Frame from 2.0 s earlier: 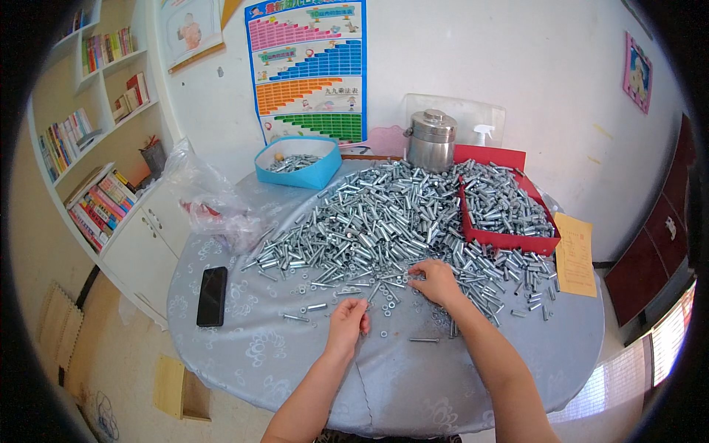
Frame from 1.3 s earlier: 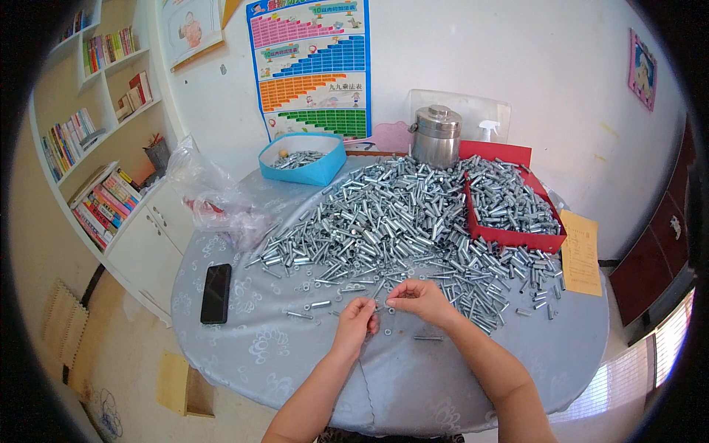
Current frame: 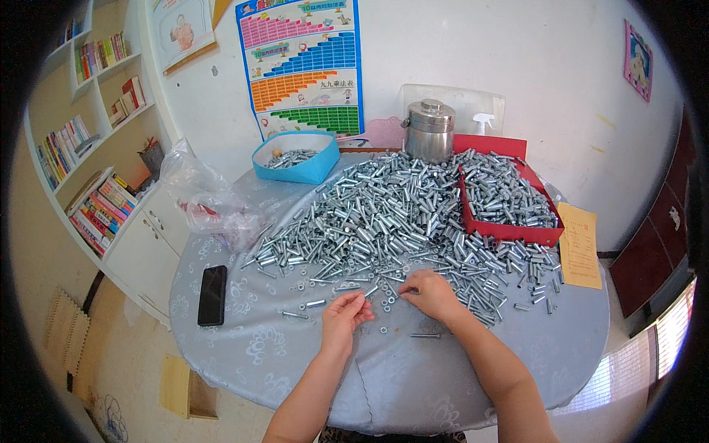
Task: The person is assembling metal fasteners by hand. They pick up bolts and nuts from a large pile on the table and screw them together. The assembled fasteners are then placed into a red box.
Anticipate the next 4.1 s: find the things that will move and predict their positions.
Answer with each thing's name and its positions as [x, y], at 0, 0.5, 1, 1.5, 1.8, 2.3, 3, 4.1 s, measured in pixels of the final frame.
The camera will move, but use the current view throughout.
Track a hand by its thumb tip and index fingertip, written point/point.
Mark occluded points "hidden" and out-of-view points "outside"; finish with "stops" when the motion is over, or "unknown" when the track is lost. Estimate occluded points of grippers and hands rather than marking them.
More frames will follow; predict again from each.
silver bolt with sleeve: [370, 292] [375, 298] [377, 298] [364, 291] [369, 293] [377, 297] [371, 292] [450, 222]
small hex nut: [383, 329] [383, 329] [383, 329] [383, 329] [390, 292] [390, 291] [382, 286] hidden
right hand: [406, 296]/[405, 290] [398, 287]/[396, 283] [394, 287]/[390, 284] [386, 337]/[382, 324] [391, 299]/[392, 290] [395, 293]/[393, 287] [397, 282]/[391, 296] [459, 224]/[457, 223]

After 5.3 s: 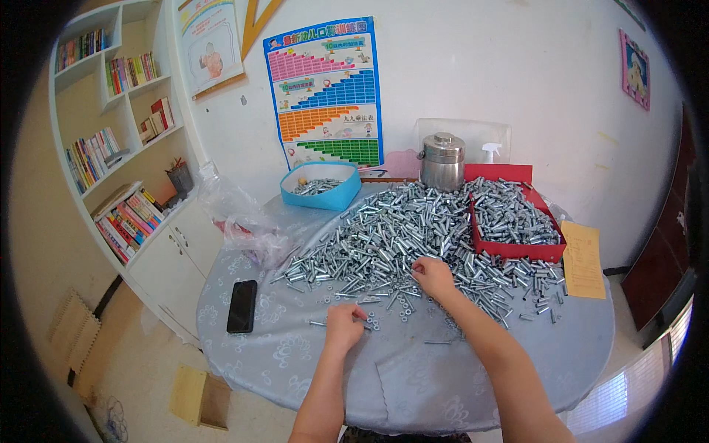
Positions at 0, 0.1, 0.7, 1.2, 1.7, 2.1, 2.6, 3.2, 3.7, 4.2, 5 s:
silver bolt: hidden hidden [367, 319] [366, 303] [377, 305] [387, 312] [345, 290] [350, 293] [365, 299] stops
silver metal sleeve: [415, 269] [419, 266] [421, 291] [401, 303] [401, 302] [396, 309] [347, 287] [352, 291] [366, 298] stops
small hex nut: hidden hidden hidden hidden hidden hidden hidden [374, 298] [377, 290] [376, 293] [389, 294]
left hand: [354, 321]/[362, 314] [354, 325]/[362, 319] [366, 324]/[367, 318] [366, 303]/[363, 298] [370, 305]/[371, 303] [385, 309]/[390, 308] [338, 292]/[342, 291] [342, 294]/[346, 293] [354, 298]/[360, 299] stops
right hand: [414, 275]/[417, 268] [417, 273]/[418, 266] [427, 288]/[420, 281] [409, 306]/[408, 297] [409, 308]/[410, 299] [404, 313]/[403, 303] [391, 299]/[387, 293] [378, 303]/[377, 298] [381, 291]/[377, 287] [379, 299]/[376, 294] [393, 297]/[393, 295]

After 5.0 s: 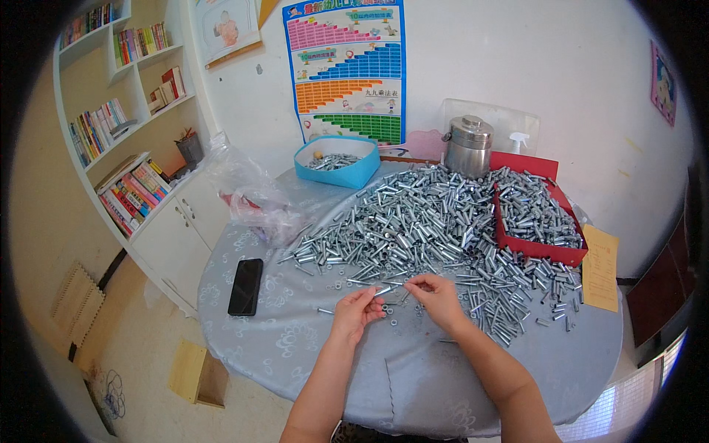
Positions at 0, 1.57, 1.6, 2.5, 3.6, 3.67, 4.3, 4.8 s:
silver bolt: [382, 292] [391, 295] [391, 294] [393, 294] [384, 291] [385, 291] [405, 291] [543, 204]
silver metal sleeve: [383, 291] [391, 295] [391, 294] [393, 294] [384, 291] [385, 291] [406, 291] [543, 204]
left hand: [371, 290]/[377, 291] [377, 292]/[384, 295] [378, 292]/[384, 295] [380, 290]/[389, 292] [372, 288]/[379, 290] [372, 288]/[380, 290] [392, 297]/[395, 285] [356, 282]/[357, 275]
right hand: [408, 289]/[408, 286] [407, 296]/[406, 288] [407, 296]/[406, 289] [406, 296]/[411, 295] [410, 287]/[404, 295] [411, 286]/[404, 294] [414, 283]/[408, 288] [538, 202]/[539, 196]

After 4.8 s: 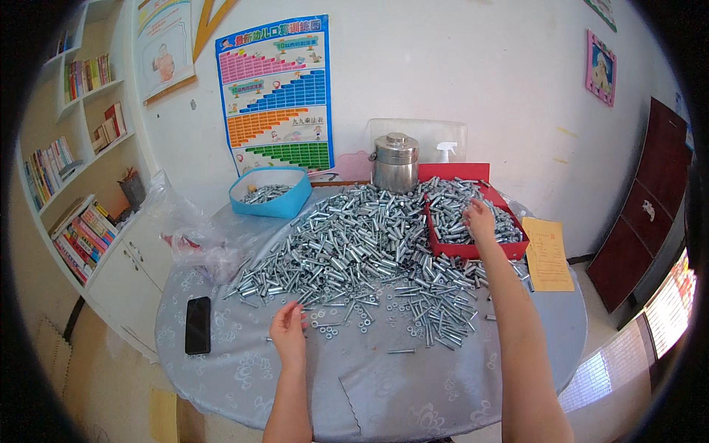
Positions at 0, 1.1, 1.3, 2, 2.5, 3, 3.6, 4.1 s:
silver bolt: hidden hidden hidden [322, 318] [338, 320] [328, 318] [306, 316] [306, 318]
silver metal sleeve: hidden [337, 265] [341, 266] [361, 306] [355, 314] [329, 318] [306, 315] [307, 316]
left hand: [296, 309]/[296, 303] [313, 321]/[312, 318] [314, 320]/[312, 317] [328, 316]/[328, 318] [332, 318]/[333, 320] [329, 318]/[331, 316] [307, 312]/[310, 316] [309, 314]/[313, 318]
right hand: [468, 206]/[468, 200] [339, 273]/[341, 263] [340, 272]/[342, 265] [369, 312]/[362, 301] [368, 317]/[361, 308] [354, 318]/[351, 309] [336, 312]/[335, 307] [338, 314]/[338, 310]

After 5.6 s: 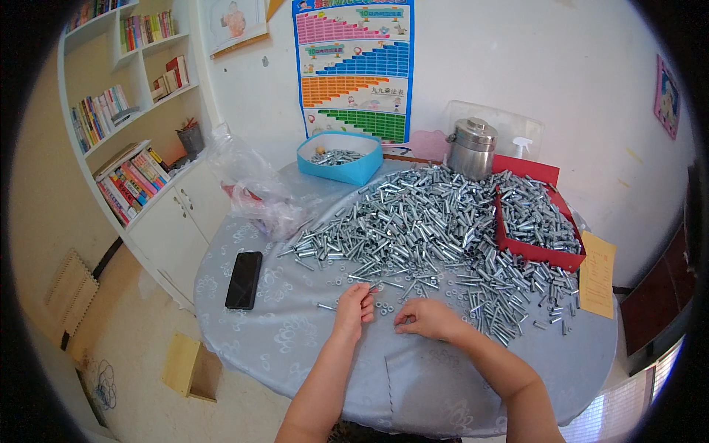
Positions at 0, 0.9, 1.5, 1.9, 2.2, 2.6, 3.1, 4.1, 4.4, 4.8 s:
silver bolt: [373, 288] [395, 302] [391, 302] [393, 300] [399, 302] [401, 303] [396, 296] [462, 243] [541, 215] hidden
silver metal sleeve: [373, 288] [394, 302] [390, 302] [392, 300] [398, 302] [401, 303] [396, 296] [462, 243] [541, 215] hidden
small hex nut: hidden hidden [420, 305] [419, 303] [408, 299] [408, 301] [405, 294] hidden hidden hidden
left hand: [367, 284]/[372, 291] [392, 298]/[396, 307] [386, 294]/[393, 304] [388, 295]/[393, 305] [393, 296]/[396, 307] [396, 299]/[400, 310] [390, 291]/[396, 302] [386, 294]/[382, 280] [372, 287]/[371, 278] [373, 296]/[371, 289]
right hand: [400, 331]/[399, 323] [409, 299]/[407, 296] [422, 307]/[430, 303] [418, 307]/[423, 300] [414, 305]/[412, 293] [412, 303]/[415, 301] [417, 292]/[415, 303] [469, 244]/[467, 243] [539, 211]/[541, 208] [465, 254]/[463, 250]

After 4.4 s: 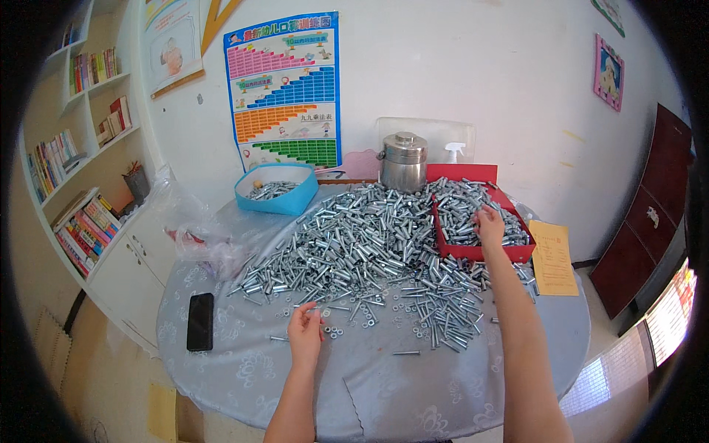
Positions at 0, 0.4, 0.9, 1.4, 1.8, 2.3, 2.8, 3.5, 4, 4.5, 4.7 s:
thin silver bolt: [280, 338] [280, 338] [280, 338] [280, 338] [280, 338] [280, 338] [282, 340] [311, 331] [327, 332] [337, 335] [340, 338]
silver metal sleeve: hidden hidden hidden hidden [363, 267] [371, 297] [364, 298] [360, 312] [352, 324] [346, 329] [344, 333]
left hand: [319, 313]/[316, 305] [322, 322]/[319, 315] [320, 320]/[317, 315] [315, 318]/[313, 313] [291, 318]/[293, 312] [307, 319]/[305, 314] [268, 339]/[270, 333] [311, 326]/[312, 324] [320, 333]/[322, 327] [330, 337]/[334, 331] [326, 331]/[329, 320]
right hand: [477, 211]/[480, 207] [407, 267]/[404, 262] [377, 272]/[375, 264] [348, 270]/[354, 263] [362, 277]/[365, 271] [376, 303]/[376, 296] [369, 302]/[366, 295] [364, 318]/[360, 307] [360, 324]/[356, 316] [354, 329]/[349, 321] [350, 336]/[346, 329]

